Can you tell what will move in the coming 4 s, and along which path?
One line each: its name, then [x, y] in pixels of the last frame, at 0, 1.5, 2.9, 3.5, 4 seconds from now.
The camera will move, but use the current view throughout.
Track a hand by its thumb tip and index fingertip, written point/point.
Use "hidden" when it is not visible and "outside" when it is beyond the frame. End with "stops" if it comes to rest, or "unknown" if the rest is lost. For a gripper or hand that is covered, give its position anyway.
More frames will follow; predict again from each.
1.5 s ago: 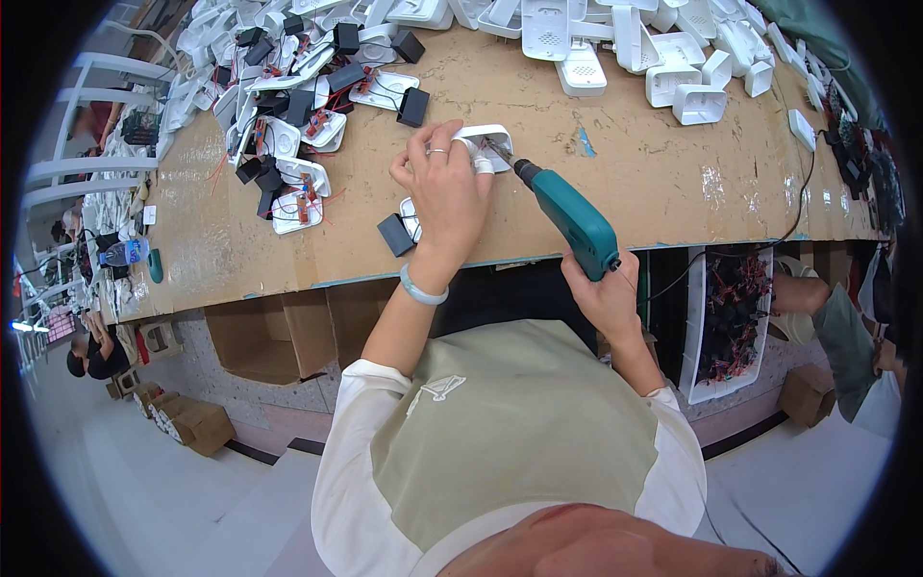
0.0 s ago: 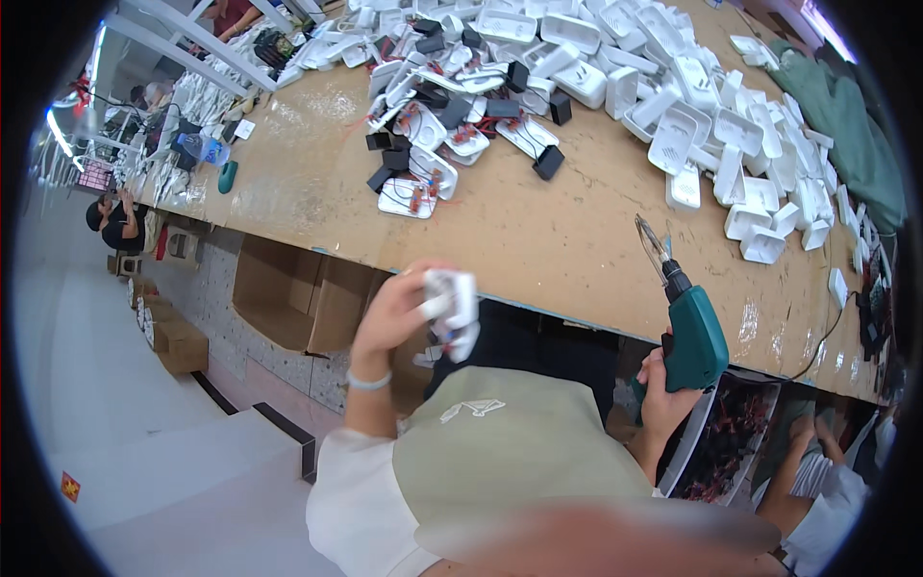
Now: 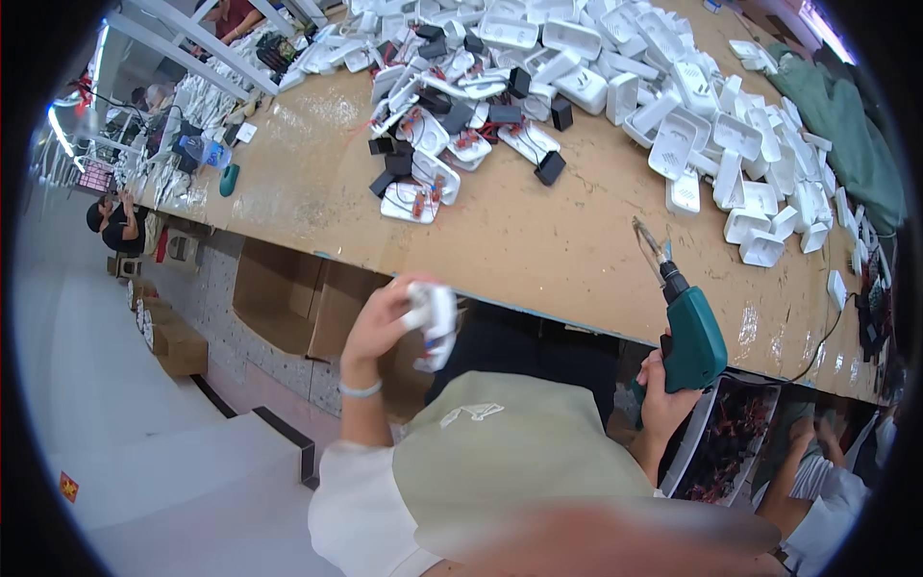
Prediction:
green soldering gun: [692, 333] [736, 359] [710, 321] [707, 335] [679, 345]
white plastic casing: hidden [592, 118] [586, 240] stops
white cover with wired black box: hidden hidden hidden [384, 135] [458, 265]
left hand: [427, 316]/[437, 292] [572, 121]/[583, 112] [347, 146]/[342, 137] [377, 137]/[387, 114] [500, 265]/[519, 242]
right hand: [653, 350]/[666, 332] [695, 366]/[715, 348] [675, 336]/[682, 319] [672, 347]/[679, 331] [648, 357]/[645, 356]

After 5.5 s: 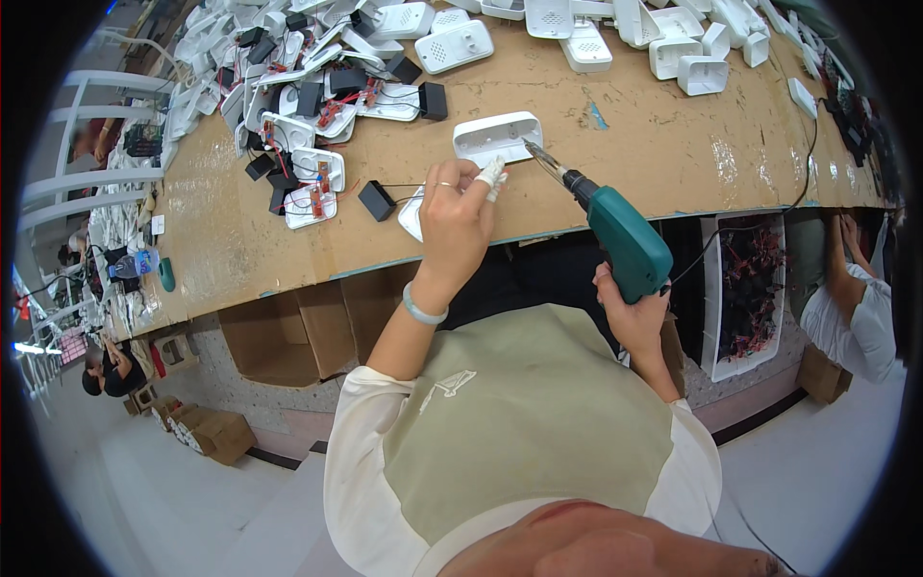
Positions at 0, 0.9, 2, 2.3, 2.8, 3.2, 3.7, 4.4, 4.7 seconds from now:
green soldering gun: [625, 239] [600, 223] [614, 237] [643, 252] [647, 261] [630, 262] [595, 248] [589, 237] [587, 237]
left hand: [491, 185]/[496, 168] [500, 158]/[496, 150] [492, 164]/[495, 154] [496, 163]/[493, 155] [492, 191]/[488, 183] [499, 174]/[501, 155] [498, 157]/[496, 146] stops
right hand: [598, 267]/[601, 267] [588, 252]/[597, 238] [595, 264]/[605, 242] [616, 276]/[619, 270] [616, 285]/[620, 270] [599, 288]/[605, 284] [581, 273]/[596, 243] stops

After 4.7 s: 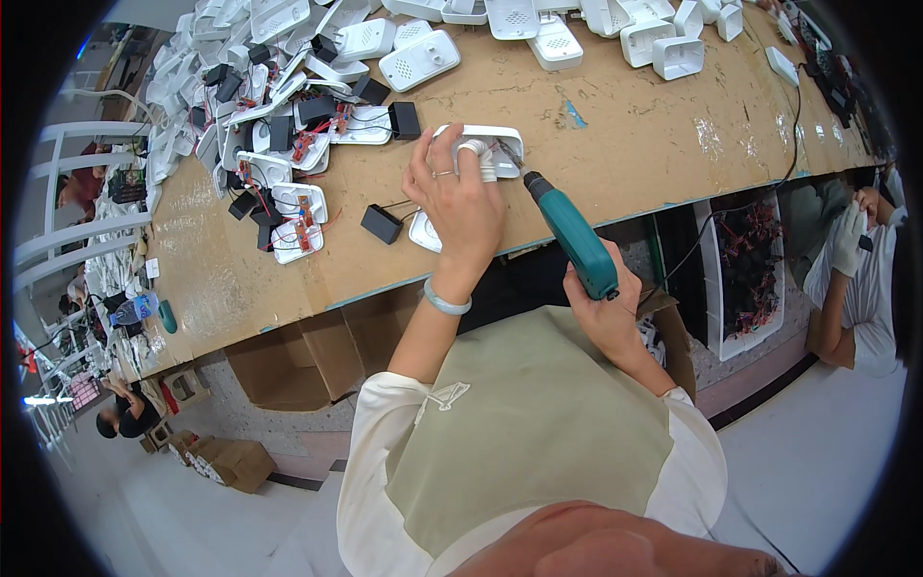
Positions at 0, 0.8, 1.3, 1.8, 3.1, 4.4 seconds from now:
green soldering gun: [575, 241] [617, 265] [599, 240] [614, 243] [580, 241] [701, 230]
white plastic casing: [483, 151] [481, 149] [466, 152] [371, 257] hidden hidden
white cover with wired black box: [425, 231] [425, 231] [425, 231] [405, 308] hidden hidden
left hand: [475, 173]/[474, 158] [477, 169]/[472, 156] [456, 166]/[446, 152] [385, 256]/[383, 222] [406, 286]/[413, 268] [427, 40]/[415, 16]
right hand: [568, 272]/[580, 242] [590, 285]/[604, 258] [590, 274]/[612, 243] [600, 275]/[622, 246] [572, 281]/[592, 250] [657, 241]/[677, 216]

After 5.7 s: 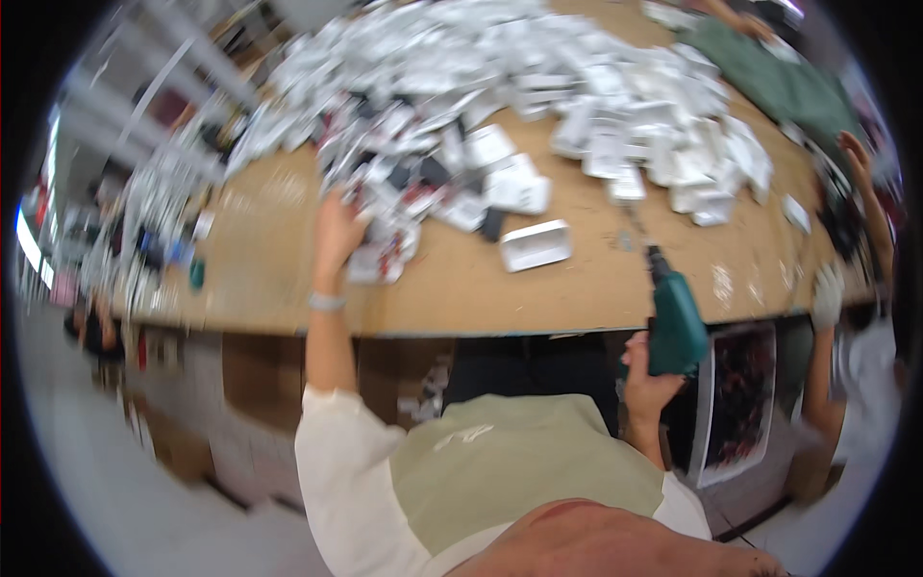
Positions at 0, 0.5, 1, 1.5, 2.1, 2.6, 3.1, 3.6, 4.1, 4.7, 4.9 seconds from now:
green soldering gun: [675, 320] [647, 307] [652, 310] [644, 314] [635, 324] [631, 324] [632, 317] [641, 317] [644, 322] [624, 281] [632, 290]
white cover with wired black box: hidden hidden [324, 167] [387, 248] [450, 299] stops
left hand: [370, 210]/[351, 192] [326, 185]/[318, 182] [336, 171]/[321, 167] [373, 241]/[372, 231] [502, 286]/[498, 274] [514, 283]/[514, 275] [513, 286]/[511, 277] [512, 288]/[511, 280] [519, 289]/[517, 280] [496, 277]/[494, 268] [495, 281]/[493, 274]
right hand: [636, 339]/[649, 318] [619, 327]/[629, 324] [627, 329]/[637, 326] [616, 335]/[626, 330] [610, 344]/[621, 337] [608, 342]/[620, 335] [613, 337]/[625, 328] [620, 336]/[633, 325] [614, 336]/[617, 338] [602, 303]/[606, 297] [607, 312]/[609, 305]

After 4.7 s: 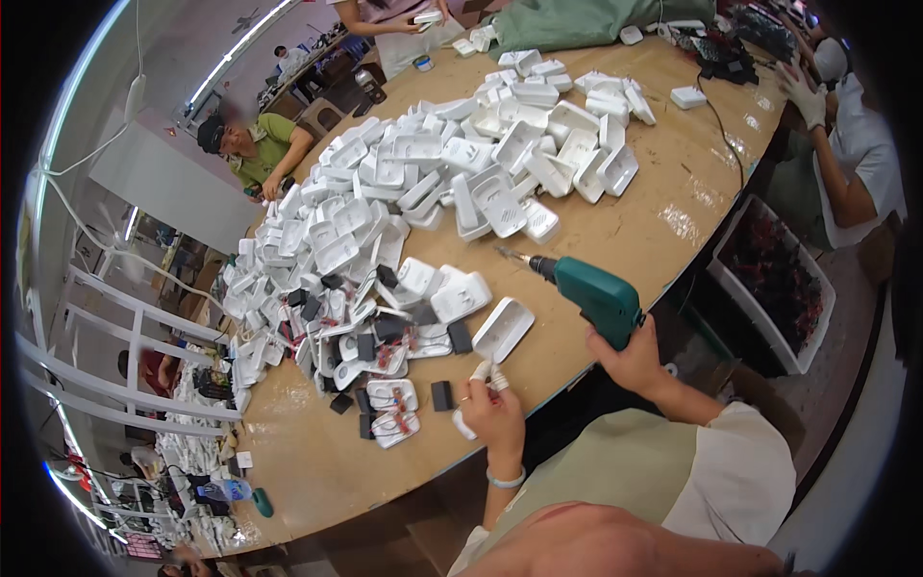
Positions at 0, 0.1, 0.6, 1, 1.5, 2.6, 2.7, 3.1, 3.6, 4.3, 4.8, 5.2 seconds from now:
green soldering gun: [596, 296] [608, 297] [628, 304] [627, 297] [658, 317] [607, 356] [606, 357] [604, 356] [599, 361] [607, 358] [603, 358] [613, 355]
left hand: [495, 370]/[489, 365] [497, 375]/[491, 370] [499, 348]/[492, 347] [496, 361]/[489, 345] [510, 374]/[500, 361] [505, 368]/[493, 360] stops
right hand: [590, 329]/[591, 321] [600, 333]/[599, 324] [618, 341]/[616, 324] [614, 332]/[611, 328] [633, 355]/[629, 329] [605, 386]/[600, 372] [605, 386]/[599, 373] [606, 385]/[599, 373] [604, 383]/[595, 365] [610, 384]/[602, 366] [606, 383]/[600, 368] [613, 384]/[605, 369]

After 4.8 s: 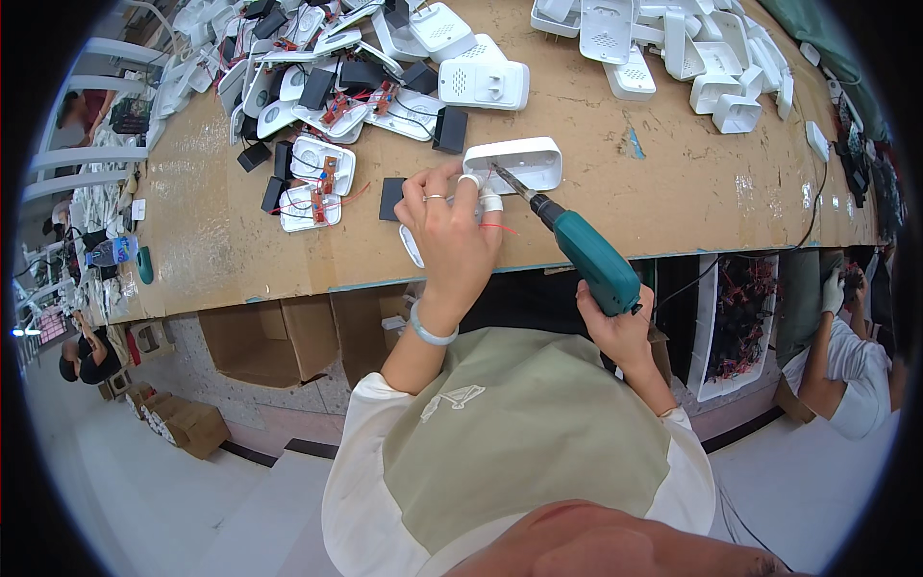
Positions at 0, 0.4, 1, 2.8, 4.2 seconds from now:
green soldering gun: [594, 261] [608, 268] [606, 284] [645, 266] [635, 255]
right hand: [579, 288]/[585, 269] [586, 296]/[591, 276] [588, 315]/[600, 288] [605, 289]/[610, 283] [600, 282]/[600, 282]

